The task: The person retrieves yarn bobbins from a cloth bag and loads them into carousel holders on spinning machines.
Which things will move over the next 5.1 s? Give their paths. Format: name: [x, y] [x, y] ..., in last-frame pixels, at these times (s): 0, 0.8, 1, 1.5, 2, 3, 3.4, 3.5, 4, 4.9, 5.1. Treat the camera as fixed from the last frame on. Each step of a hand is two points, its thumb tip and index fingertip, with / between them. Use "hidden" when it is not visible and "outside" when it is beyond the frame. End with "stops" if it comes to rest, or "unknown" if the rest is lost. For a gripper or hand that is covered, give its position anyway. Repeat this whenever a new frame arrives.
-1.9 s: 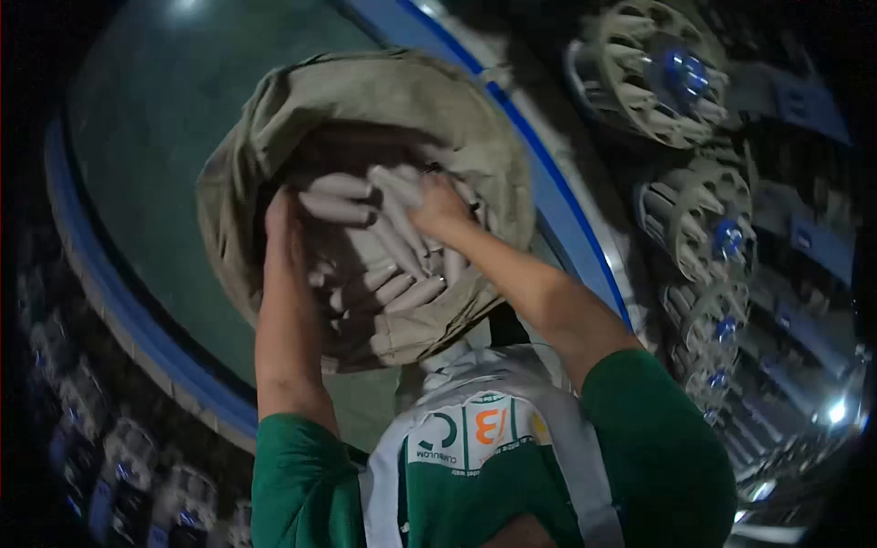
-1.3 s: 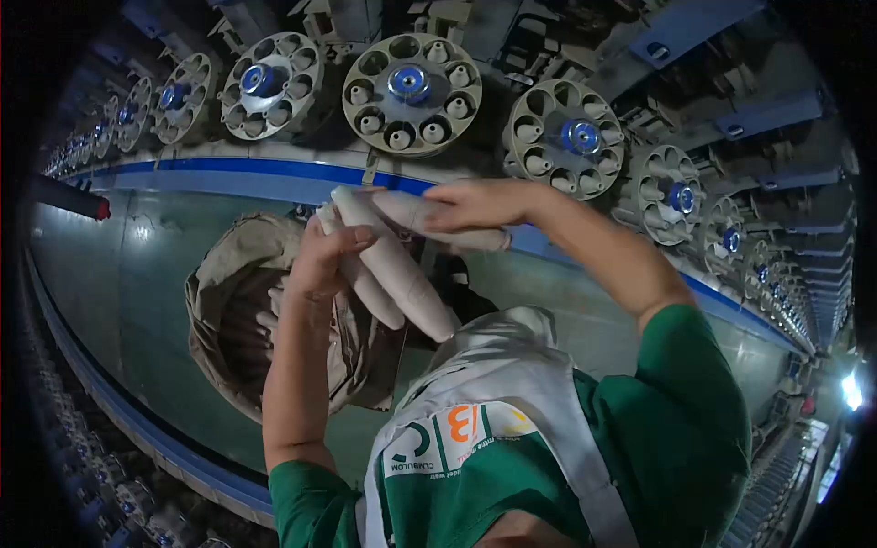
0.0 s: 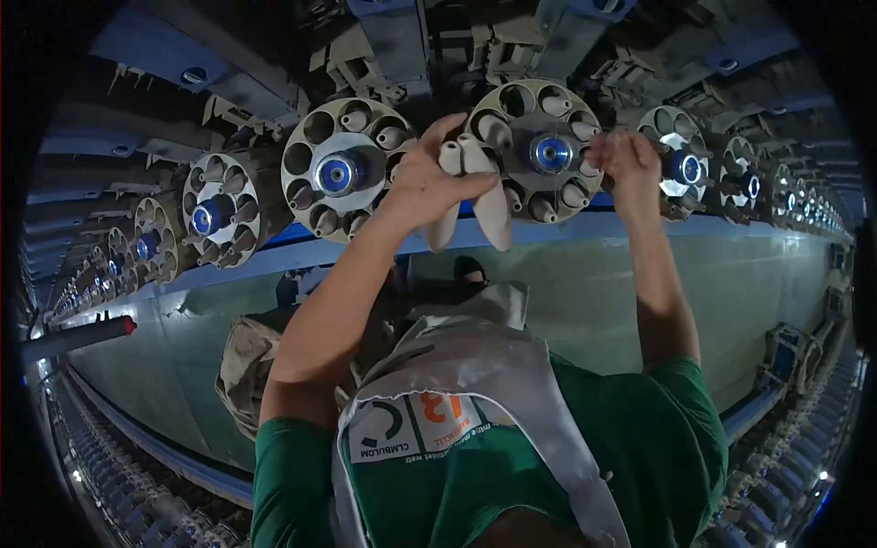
white yarn bobbin: [486, 195] [265, 276] [248, 251] [277, 165] [277, 165] hidden hidden hidden hidden hidden hidden
white yarn bobbin: [444, 203] [284, 314] [276, 292] [293, 214] [255, 264] [201, 215] [216, 183] [216, 183] hidden hidden hidden
white yarn bobbin: hidden hidden hidden hidden hidden hidden hidden hidden hidden [161, 356] [163, 335]
left hand: [484, 176]/[466, 131] [196, 299]/[208, 293] [185, 281]/[196, 272] [226, 186]/[228, 178] [170, 239]/[183, 239] [129, 248]/[135, 244] [148, 259]/[151, 247] [155, 289]/[159, 281] [200, 393]/[204, 392] [196, 375]/[192, 368] [191, 376]/[182, 368]
right hand: [609, 134]/[601, 136] [256, 293]/[257, 274] [246, 254]/[246, 241] [291, 140]/[298, 147] [353, 191]/[361, 174] [191, 207]/[201, 201] [188, 231]/[190, 209] [198, 233]/[192, 209] [165, 360]/[163, 355] [148, 367]/[149, 358] [139, 339]/[145, 331]

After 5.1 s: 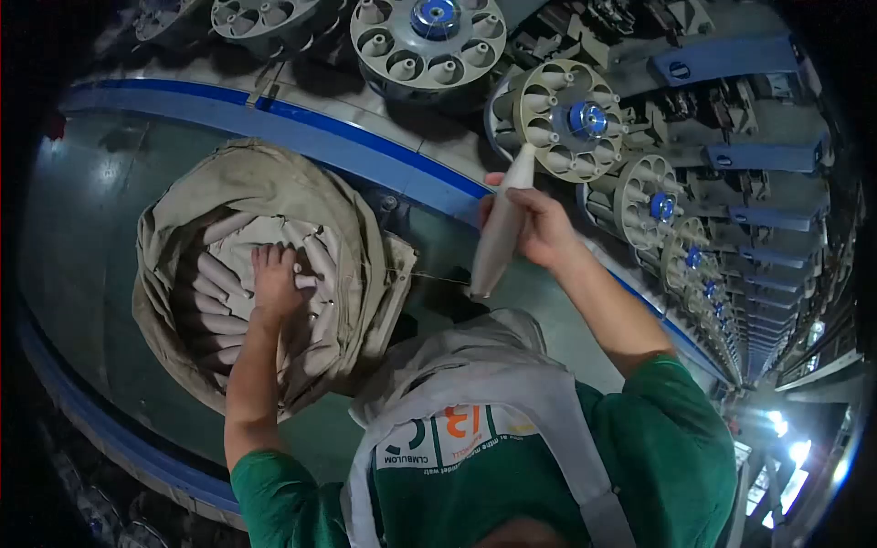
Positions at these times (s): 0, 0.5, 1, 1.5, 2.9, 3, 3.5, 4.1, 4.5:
white yarn bobbin: [503, 223] [436, 158] outside outside hidden hidden hidden hidden hidden
white yarn bobbin: hidden [393, 196] outside outside hidden hidden hidden outside outside
white yarn bobbin: hidden [333, 188] [318, 14] [295, 12] [157, 11] [160, 10] [151, 17] hidden hidden
left hand: [299, 281]/[291, 255] [355, 138]/[358, 104] outside outside unknown
right hand: [516, 192]/[493, 181] [441, 104]/[420, 132] outside [453, 9]/outside outside outside outside outside outside

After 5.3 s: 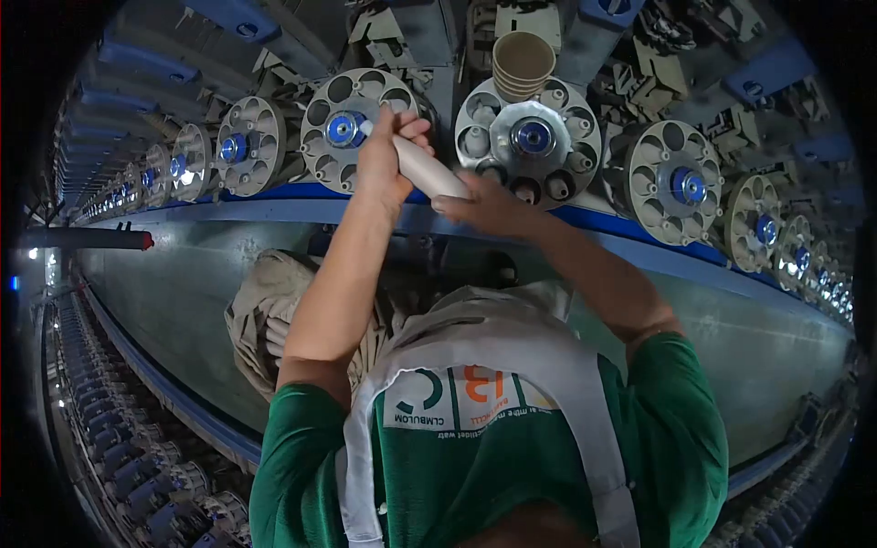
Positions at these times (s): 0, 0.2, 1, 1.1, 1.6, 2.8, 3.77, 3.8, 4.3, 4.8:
white yarn bobbin: [422, 167] [420, 141] [465, 126] [466, 124] [474, 120] [461, 120] [431, 147] [429, 149] [399, 158] [371, 169]
left hand: [387, 110]/[414, 120] [343, 116]/[368, 112] [456, 161]/[448, 142] [454, 161]/[448, 145] [442, 139]/[444, 150] [418, 135]/[432, 150] [239, 360]/[241, 360] [240, 360]/[242, 362] [352, 236]/[351, 226] [340, 216]/[337, 203]
right hand: [449, 189]/[456, 195] [534, 160]/[530, 173] [464, 128]/[463, 156] [461, 136]/[461, 157] [464, 128]/[465, 154] [468, 171]/[469, 191] [434, 124]/[437, 133] [433, 125]/[436, 135] [388, 146]/[395, 149] [362, 164]/[367, 167]

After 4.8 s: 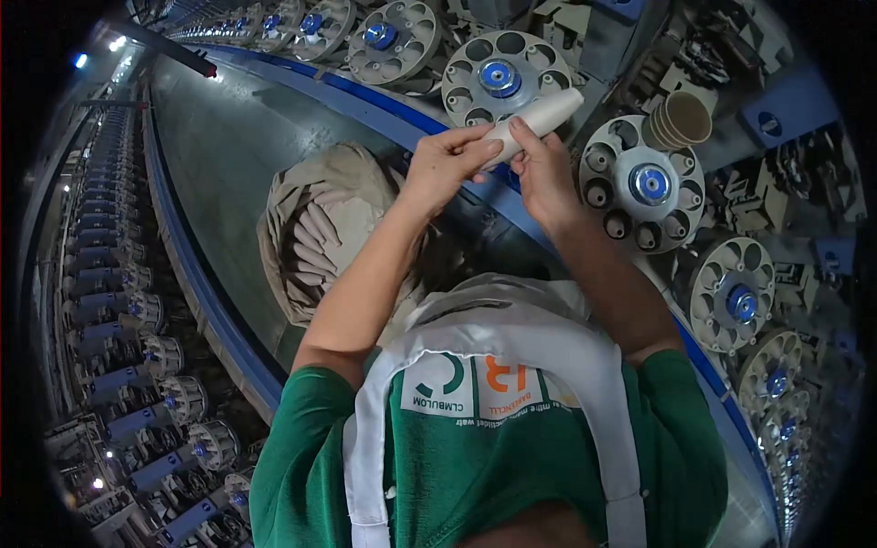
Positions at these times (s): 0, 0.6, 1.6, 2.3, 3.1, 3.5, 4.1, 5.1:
white yarn bobbin: [528, 126] [524, 128] [516, 137] [556, 122] [565, 126] [618, 134] hidden hidden
left hand: [481, 145]/[480, 134] [480, 157]/[478, 137] [447, 178]/[446, 165] [379, 186]/[382, 185] [257, 226]/[251, 234] [227, 229]/[238, 235] [659, 28]/[651, 34] [686, 226]/[702, 211]
right hand: [523, 117]/[522, 122] [522, 116]/[521, 122] [546, 102]/[537, 115] [588, 96]/[573, 105] [605, 110]/[584, 116] [639, 127]/[615, 129] [720, 133]/[687, 139] [659, 181]/[668, 167]

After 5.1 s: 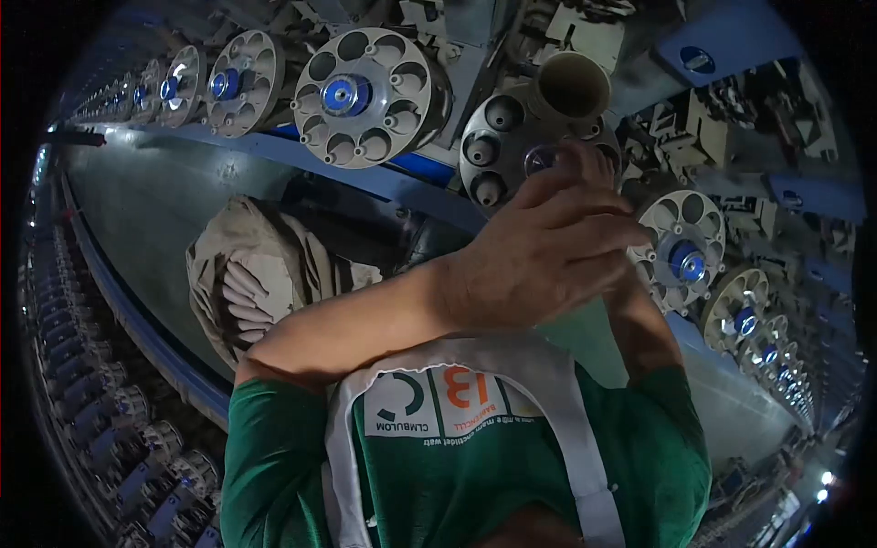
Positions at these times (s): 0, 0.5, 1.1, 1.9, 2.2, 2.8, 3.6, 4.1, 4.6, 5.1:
white yarn bobbin: hidden hidden hidden hidden hidden [224, 245] [220, 121] [249, 61] [274, 66] hidden
white yarn bobbin: hidden hidden hidden hidden hidden hidden [134, 223] [230, 83] [212, 99] [168, 128]
white yarn bobbin: hidden hidden hidden hidden hidden hidden [140, 266] [194, 143] [176, 154] [140, 182]
white yarn bobbin: hidden hidden hidden hidden hidden hidden [161, 251] [210, 139] [180, 137] [158, 136]
left hand: [575, 257]/[595, 238] [428, 189]/[426, 173] [317, 264]/[313, 256] [238, 297]/[233, 286] [239, 293]/[240, 284] [236, 284]/[236, 269] [124, 231]/[136, 214] [203, 90]/[221, 75] [184, 102]/[199, 82] [137, 134]/[148, 125]
right hand: [551, 169]/[560, 150] [737, 258]/[720, 235] [362, 240]/[348, 226] [266, 302]/[274, 293] [253, 283]/[261, 270] [216, 215]/[215, 227] [196, 129]/[209, 129] [343, 76]/[343, 87] [300, 85]/[302, 57] [167, 142]/[170, 153]

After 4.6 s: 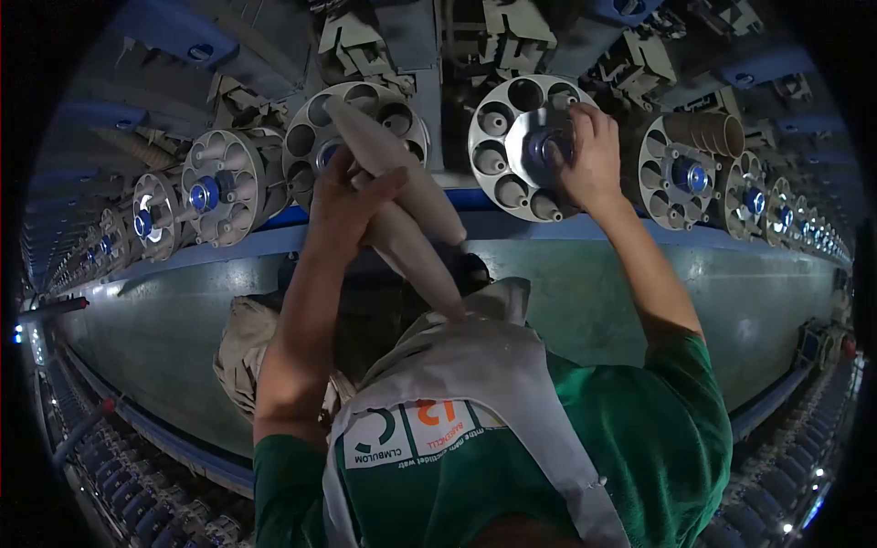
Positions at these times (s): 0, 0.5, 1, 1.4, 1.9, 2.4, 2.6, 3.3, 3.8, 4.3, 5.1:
white yarn bobbin: [397, 171] [265, 236] [247, 170] [274, 147] hidden hidden hidden hidden hidden hidden hidden
white yarn bobbin: [414, 256] [259, 322] [241, 248] [200, 245] [153, 305] [141, 284] [145, 242] [138, 212] hidden hidden hidden
white yarn bobbin: [363, 234] [288, 246] [231, 258] [195, 259] [158, 319] [156, 300] [156, 263] [138, 256] [139, 303] [126, 260] hidden
left hand: [403, 175]/[386, 145] [220, 257]/[227, 240] [208, 193]/[210, 182] [169, 206]/[177, 210] [124, 292]/[134, 291] [121, 260]/[136, 261] [119, 237]/[136, 234] [120, 217]/[126, 215] [118, 275]/[119, 274] [109, 260]/[108, 260] [120, 289]/[123, 285]
right hand: [550, 147]/[559, 117] [319, 250]/[328, 264] [252, 161]/[248, 167] [341, 123]/[337, 140] [346, 183]/[373, 156] [146, 301]/[159, 290] [185, 213]/[188, 219] [186, 178]/[190, 175] [150, 218]/[149, 202] [127, 235]/[131, 238] [135, 226]/[129, 212]

